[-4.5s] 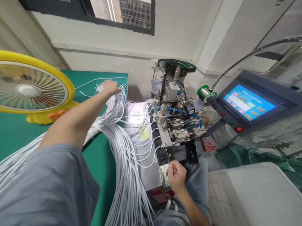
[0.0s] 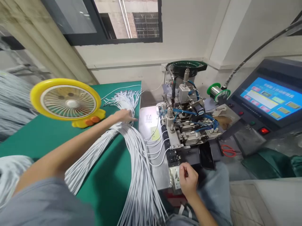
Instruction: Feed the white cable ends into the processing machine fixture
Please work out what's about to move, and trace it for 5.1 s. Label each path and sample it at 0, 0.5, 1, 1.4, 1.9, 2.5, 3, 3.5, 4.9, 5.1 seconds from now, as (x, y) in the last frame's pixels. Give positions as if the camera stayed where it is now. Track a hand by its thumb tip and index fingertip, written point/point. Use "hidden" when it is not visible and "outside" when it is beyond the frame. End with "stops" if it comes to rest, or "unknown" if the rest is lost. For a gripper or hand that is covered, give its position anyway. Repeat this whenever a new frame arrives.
white cable: hidden hidden (152, 170) (153, 173) (159, 192) (177, 171) (190, 172) (185, 168) (181, 160) (181, 157)
left hand: (136, 120)/(130, 113) (134, 116)/(135, 112) (140, 126)/(143, 125) (155, 152)/(154, 153) (152, 182)/(155, 174) (161, 225)/(152, 218) (183, 166)/(188, 162) (182, 167)/(186, 166) (179, 163)/(181, 160) (174, 159)/(178, 156)
right hand: (182, 166)/(180, 170) (184, 167)/(182, 171) (153, 171)/(149, 167) (154, 171)/(153, 163) (168, 192)/(167, 195) (188, 175)/(188, 173) (195, 168)/(194, 165) (187, 163)/(184, 162) (186, 159)/(184, 158) (186, 156)/(185, 156)

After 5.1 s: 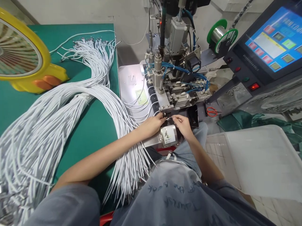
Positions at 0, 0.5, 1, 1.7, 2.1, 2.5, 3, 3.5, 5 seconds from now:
white cable: (167, 118) (167, 119) (167, 119) (167, 120) (164, 120) (163, 121) (150, 115) (152, 109) (152, 109)
white cable: hidden hidden hidden hidden hidden hidden (148, 151) (173, 132) (172, 129)
left hand: (160, 121)/(164, 119) (158, 123)/(168, 117) (158, 123)/(167, 118) (160, 123)/(167, 118) (154, 124)/(153, 127) (154, 124)/(154, 126) (157, 121)/(156, 120) (174, 132)/(174, 135) (172, 132)/(173, 135)
right hand: (173, 118)/(171, 118) (170, 117)/(170, 119) (170, 117)/(170, 120) (169, 117)/(170, 120) (169, 117)/(171, 120) (176, 114)/(176, 119) (152, 156)/(151, 160) (178, 133)/(176, 131) (176, 128)/(173, 130)

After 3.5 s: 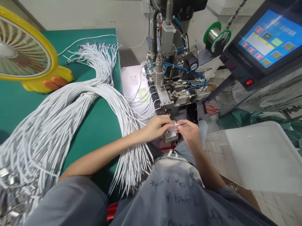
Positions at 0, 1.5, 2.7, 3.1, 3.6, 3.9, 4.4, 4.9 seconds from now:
white cable: (174, 125) (173, 121) (168, 113) stops
left hand: (174, 124)/(175, 128) (173, 124)/(174, 128) (161, 118)/(166, 116) (160, 118)/(169, 114) stops
right hand: (179, 126)/(177, 124) (176, 121)/(174, 124) (171, 113)/(171, 115) stops

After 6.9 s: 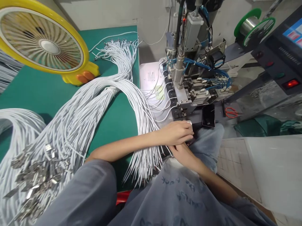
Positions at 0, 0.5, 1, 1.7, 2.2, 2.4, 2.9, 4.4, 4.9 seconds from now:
white cable: (167, 148) (193, 118) (192, 117) (190, 117) (188, 116) (189, 117) (185, 111) (181, 112) (181, 112)
left hand: (193, 137)/(192, 135) (188, 119)/(188, 122) (187, 119)/(189, 120) (186, 120)/(185, 122) (182, 118)/(184, 120) (186, 121)/(186, 121) (179, 116)/(180, 115) (169, 116)/(170, 119) (169, 117)/(171, 119)
right hand: (169, 144)/(165, 143) (195, 118)/(193, 117) (193, 117)/(189, 118) (190, 116)/(187, 121) (189, 116)/(186, 119) (188, 115)/(185, 116) (187, 112)/(185, 114) (185, 111)/(186, 116) (187, 114)/(181, 113)

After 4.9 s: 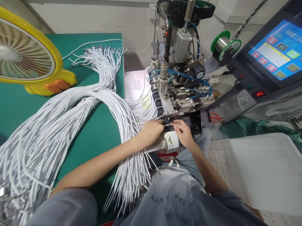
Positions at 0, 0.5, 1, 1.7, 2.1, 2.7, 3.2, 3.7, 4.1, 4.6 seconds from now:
white cable: (168, 125) (167, 125) (167, 125) (152, 127) stops
white cable: hidden hidden hidden (158, 155) (177, 133) (178, 132) (177, 133) (175, 129) (171, 124) (171, 124)
left hand: (157, 128)/(159, 130) (158, 128)/(160, 129) (158, 129)/(159, 130) (175, 136)/(175, 136) (178, 135)/(178, 137) (171, 135)/(178, 131) (172, 135)/(178, 137) (171, 133)/(171, 133) (163, 127)/(167, 124) (163, 127)/(170, 123)
right hand: (175, 125)/(169, 124) (174, 125)/(169, 125) (175, 120)/(175, 124) (162, 156)/(162, 161) (183, 134)/(180, 131) (182, 131)/(182, 139) (180, 132)/(178, 135) (178, 127)/(175, 128) (176, 124)/(174, 124) (174, 123)/(174, 124)

